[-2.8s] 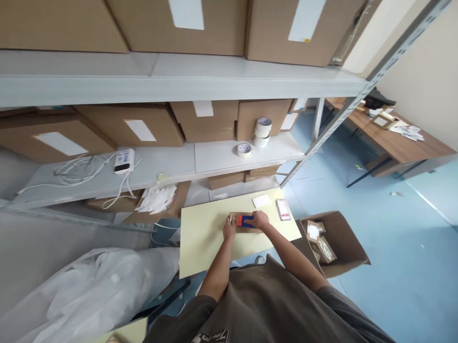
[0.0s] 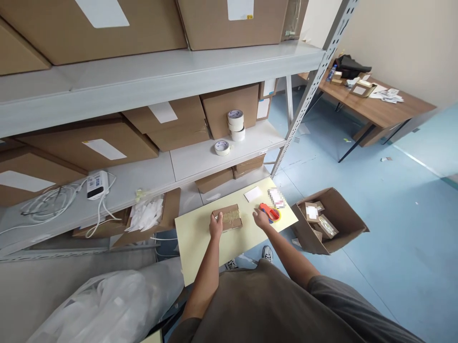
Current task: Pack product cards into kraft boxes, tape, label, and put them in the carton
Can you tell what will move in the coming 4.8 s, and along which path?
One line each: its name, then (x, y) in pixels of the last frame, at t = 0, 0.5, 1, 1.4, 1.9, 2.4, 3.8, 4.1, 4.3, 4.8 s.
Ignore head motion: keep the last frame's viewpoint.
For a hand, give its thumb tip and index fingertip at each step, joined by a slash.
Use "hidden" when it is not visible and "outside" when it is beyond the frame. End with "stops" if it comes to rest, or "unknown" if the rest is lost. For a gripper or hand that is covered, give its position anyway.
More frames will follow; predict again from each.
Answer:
strip of white labels: (253, 194) (253, 194) (253, 194) (253, 194) (253, 194) (252, 195) (260, 189) (263, 186) (262, 190) (262, 190)
white adhesive label: hidden hidden hidden hidden hidden hidden (263, 188) (255, 199) (232, 199) (231, 193)
left hand: (220, 213)/(214, 211) (223, 217)/(215, 210) (223, 227)/(220, 222) (230, 210)/(225, 202) (250, 192)/(244, 187) (248, 194)/(246, 193) (264, 182)/(261, 182) unknown
right hand: (253, 213)/(252, 211) (244, 209)/(240, 208) (241, 226)/(239, 223) (250, 213)/(251, 202) (257, 196)/(256, 187) (254, 201)/(249, 194) unknown

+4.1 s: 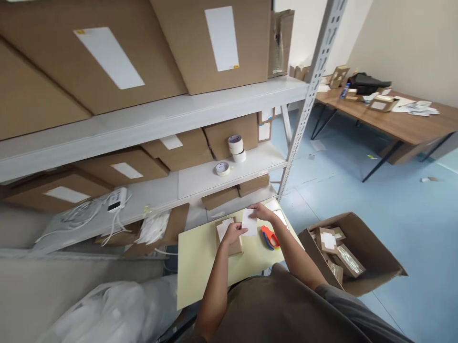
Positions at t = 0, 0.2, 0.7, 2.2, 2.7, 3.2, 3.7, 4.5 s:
white adhesive label: (249, 223) (227, 220) (224, 215) (228, 234) (195, 227) (138, 254) (116, 275) (206, 236)
translucent label backing paper: hidden hidden hidden (230, 233) (219, 224) (169, 240) hidden hidden
right hand: (250, 216)/(248, 213) (237, 215)/(236, 210) (240, 222)/(240, 225) (228, 231)/(232, 233) (228, 223)/(235, 224) (170, 238)/(177, 235) unknown

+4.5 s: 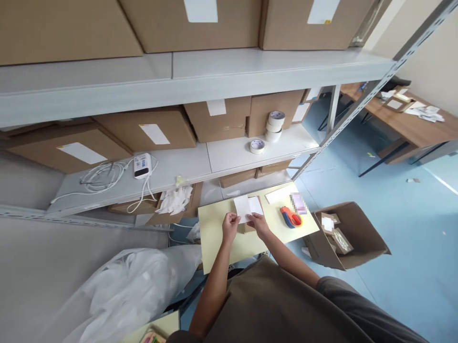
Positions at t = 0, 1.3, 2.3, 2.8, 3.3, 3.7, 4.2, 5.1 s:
small kraft box: (252, 213) (253, 213) (250, 197) (309, 204) (328, 208) (342, 210) (345, 221) (345, 221)
white adhesive label: (242, 209) (250, 211) (248, 197) (303, 202) (325, 206) (343, 209) (349, 220) (349, 220)
left hand: (241, 216)/(237, 216) (250, 223)/(248, 213) (252, 209)/(247, 198) (336, 206)/(330, 199) (387, 199)/(377, 191) (377, 193)/(369, 186) (335, 187)/(331, 182) (259, 202)/(256, 197)
right hand: (247, 214)/(249, 218) (259, 230)/(257, 220) (262, 210)/(259, 209) (343, 216)/(337, 217) unknown

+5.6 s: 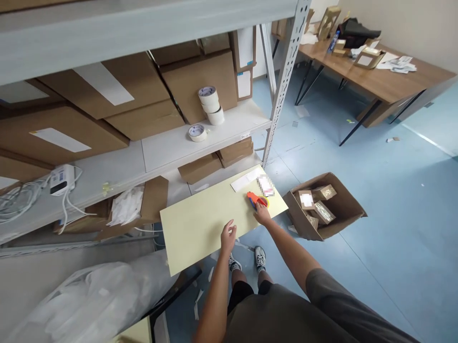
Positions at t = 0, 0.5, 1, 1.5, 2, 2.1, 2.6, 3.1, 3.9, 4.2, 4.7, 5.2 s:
orange and blue tape dispenser: (257, 201) (243, 199) (221, 196) (173, 201) (178, 178) (177, 166) (172, 154) stops
left hand: (235, 224)/(234, 220) (236, 226)/(236, 223) (195, 200)/(199, 190) (133, 203)/(145, 200) (114, 206)/(73, 197) (112, 211)/(71, 205) (120, 223)/(107, 213) (139, 265)/(131, 256) outside outside outside unknown

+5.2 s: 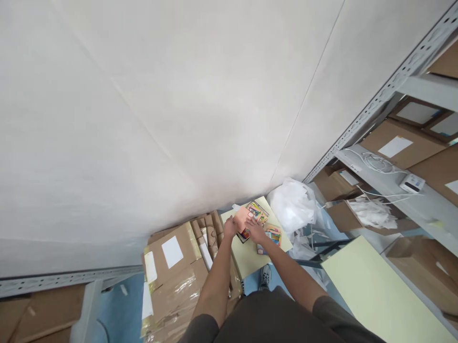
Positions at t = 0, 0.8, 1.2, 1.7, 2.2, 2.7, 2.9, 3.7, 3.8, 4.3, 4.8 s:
pink product card: (241, 219) (270, 219) (355, 260) outside outside outside outside outside outside (417, 306) (392, 303)
right hand: (249, 232)/(243, 223) (276, 227)/(276, 219) (373, 279)/(369, 265) outside outside outside outside outside outside outside/(451, 322) (422, 327)/(408, 318)

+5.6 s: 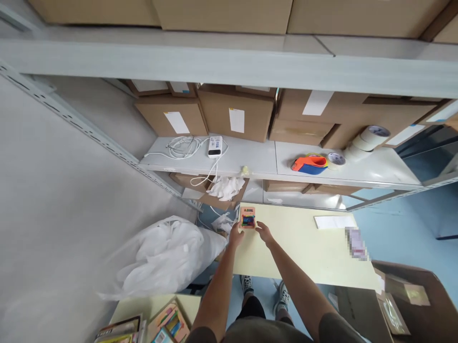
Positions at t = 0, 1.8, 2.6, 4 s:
orange and blue tape dispenser: (310, 165) (320, 176) (354, 265) (366, 335)
left hand: (245, 231)/(243, 222) (267, 227)/(261, 216) (300, 258)/(296, 249) (148, 298)/(144, 285)
right hand: (254, 226)/(253, 223) (312, 184)/(310, 181) (347, 267)/(344, 265) (196, 263)/(191, 254)

